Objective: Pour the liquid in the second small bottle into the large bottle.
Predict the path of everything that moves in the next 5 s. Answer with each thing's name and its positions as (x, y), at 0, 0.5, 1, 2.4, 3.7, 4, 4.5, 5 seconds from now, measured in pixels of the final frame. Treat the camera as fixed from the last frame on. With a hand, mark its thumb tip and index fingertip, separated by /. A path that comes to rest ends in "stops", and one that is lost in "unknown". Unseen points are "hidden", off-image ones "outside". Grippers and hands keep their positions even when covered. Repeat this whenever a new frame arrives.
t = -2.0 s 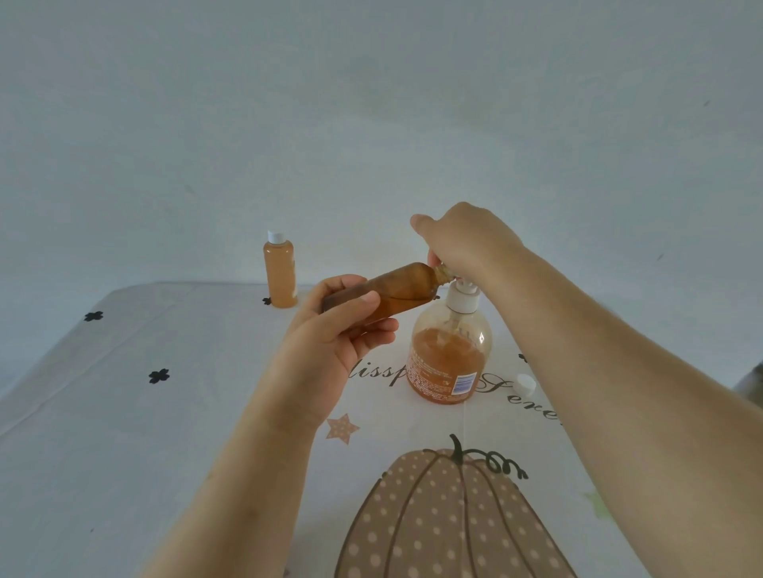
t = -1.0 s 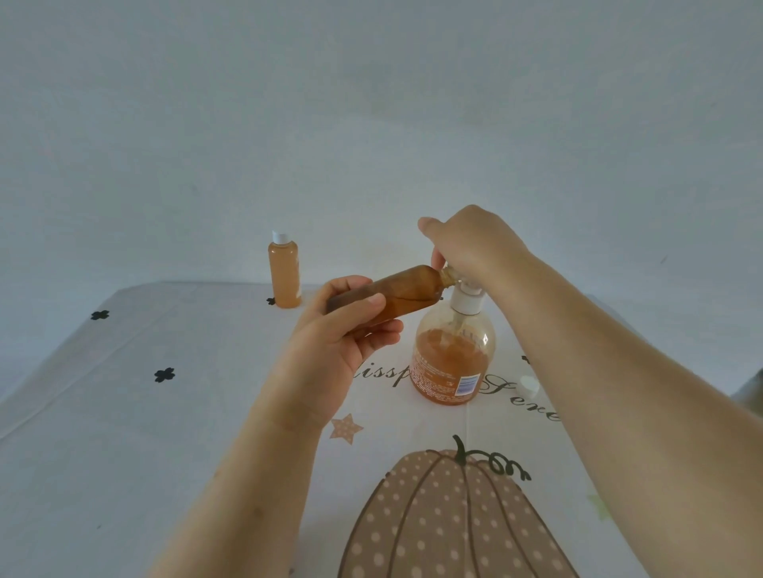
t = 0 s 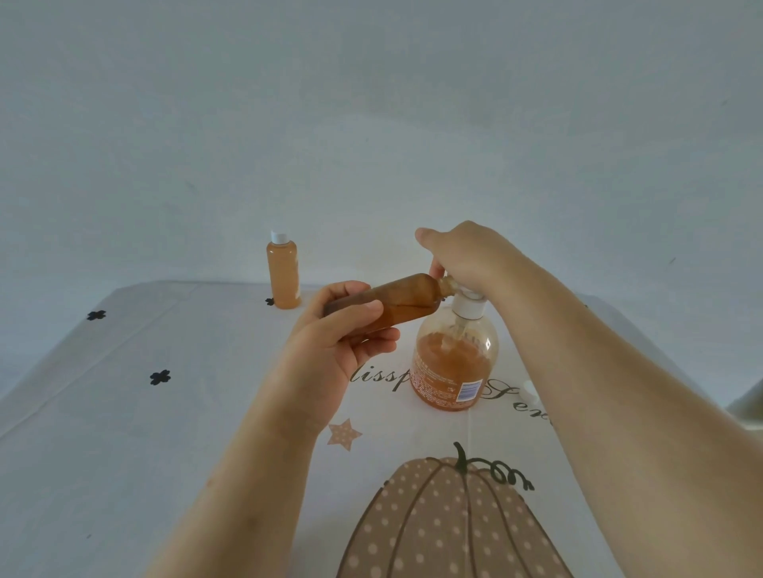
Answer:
right hand: (425, 229)/(433, 270) (439, 235)/(433, 268) (452, 235)/(439, 255) (430, 218)/(436, 258) (430, 219)/(436, 262) (438, 204)/(446, 254) (428, 221)/(436, 261) (427, 244)/(434, 267)

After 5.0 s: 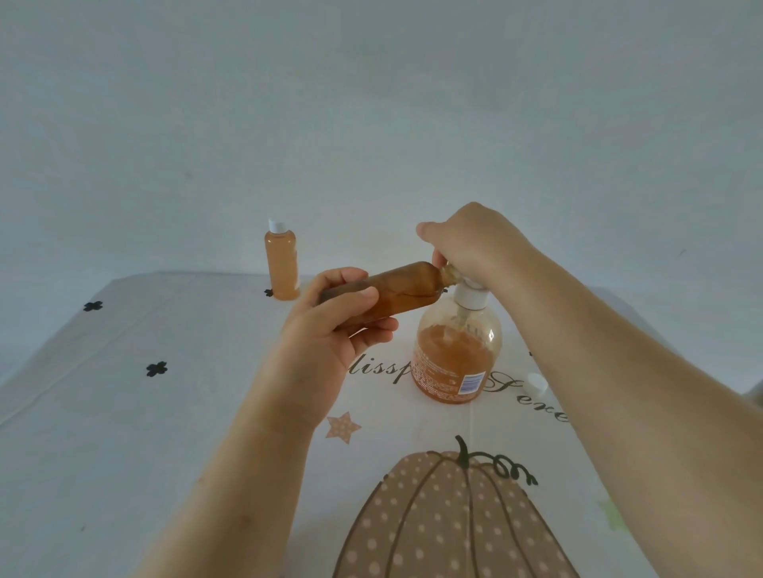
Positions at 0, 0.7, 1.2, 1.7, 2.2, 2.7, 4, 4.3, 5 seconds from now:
right hand: (430, 233)/(436, 257) (439, 207)/(442, 242) (434, 227)/(436, 253) (432, 232)/(437, 258) (442, 208)/(446, 243) (435, 220)/(438, 252) (440, 211)/(443, 247) (433, 217)/(438, 251) (431, 226)/(437, 257)

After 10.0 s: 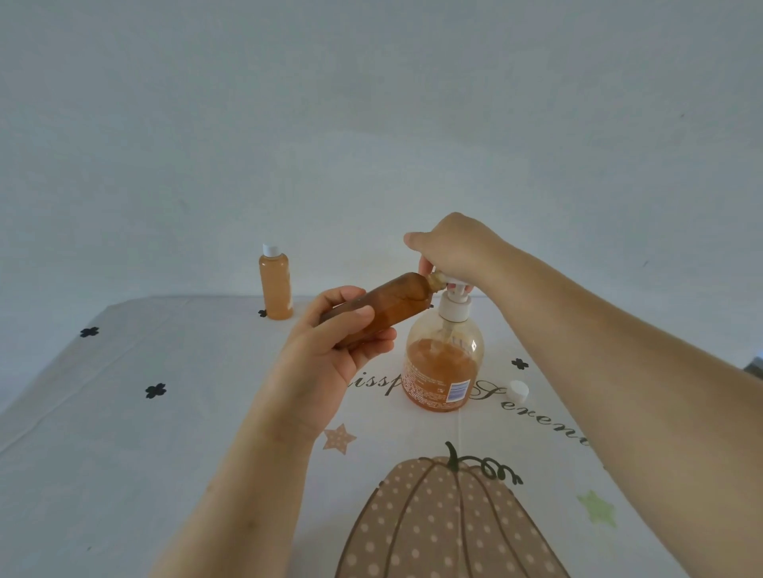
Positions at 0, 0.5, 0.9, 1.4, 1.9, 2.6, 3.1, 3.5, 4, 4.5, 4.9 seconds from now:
left hand: (371, 315)/(368, 298) (368, 321)/(365, 301) (370, 322)/(367, 303) (369, 314)/(364, 296) (368, 326)/(366, 304) (372, 318)/(367, 297) (369, 324)/(366, 304) (368, 326)/(366, 304) (372, 319)/(368, 299) (369, 326)/(369, 309) (371, 326)/(372, 313)

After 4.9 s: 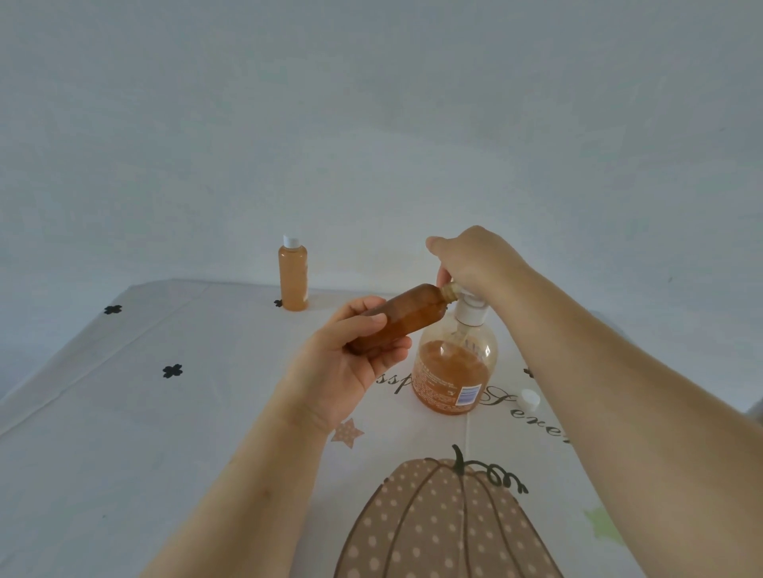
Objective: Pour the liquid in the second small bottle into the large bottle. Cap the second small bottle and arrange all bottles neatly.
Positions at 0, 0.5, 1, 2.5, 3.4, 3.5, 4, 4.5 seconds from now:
small brown bottle: (398, 317) (390, 317) (383, 325) (457, 416) stops
small white bottle cap: (528, 400) (528, 400) (528, 400) hidden (531, 386) (530, 376) (476, 379) (474, 377)
left hand: (387, 324)/(389, 310) (377, 324)/(378, 308) (369, 331)/(379, 320) (469, 448)/(455, 398) (469, 446)/(449, 389) (467, 448)/(448, 391) (467, 449)/(447, 387) (469, 448)/(453, 394)
right hand: (438, 247)/(440, 277) (460, 221)/(447, 248) (478, 242)/(474, 256) (488, 412)/(482, 388) (530, 392)/(519, 375) (530, 374)/(524, 359) (473, 379)/(453, 372) (454, 370)/(451, 357)

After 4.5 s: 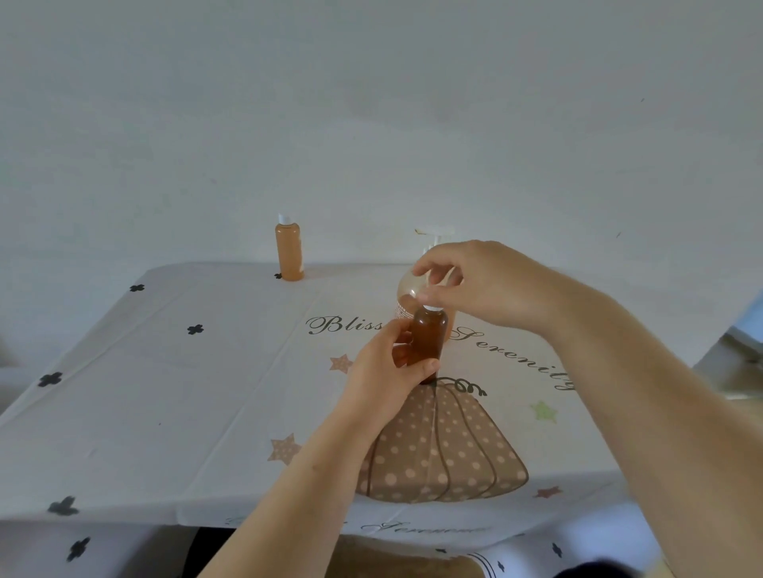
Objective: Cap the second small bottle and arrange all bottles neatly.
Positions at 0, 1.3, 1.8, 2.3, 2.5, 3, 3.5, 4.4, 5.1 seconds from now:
small brown bottle: (427, 340) (428, 341) (429, 342) (428, 342) (428, 341) (426, 342) (348, 299) (330, 248) (326, 243)
small white bottle cap: (433, 299) (433, 304) (433, 301) (433, 302) (433, 302) (432, 303) (351, 259) (330, 218) (327, 213)
left hand: (437, 362)/(423, 323) (436, 364)/(420, 323) (437, 363)/(423, 323) (436, 364)/(424, 323) (437, 363)/(424, 323) (436, 364)/(422, 331) (356, 311)/(348, 287) (296, 237)/(290, 249) (305, 253)/(287, 245)
right hand: (417, 293)/(415, 287) (407, 296)/(433, 301) (407, 305)/(425, 297) (419, 306)/(427, 304) (419, 306)/(434, 309) (416, 300)/(429, 298) (336, 281)/(349, 263) (324, 242)/(336, 226) (317, 250)/(336, 236)

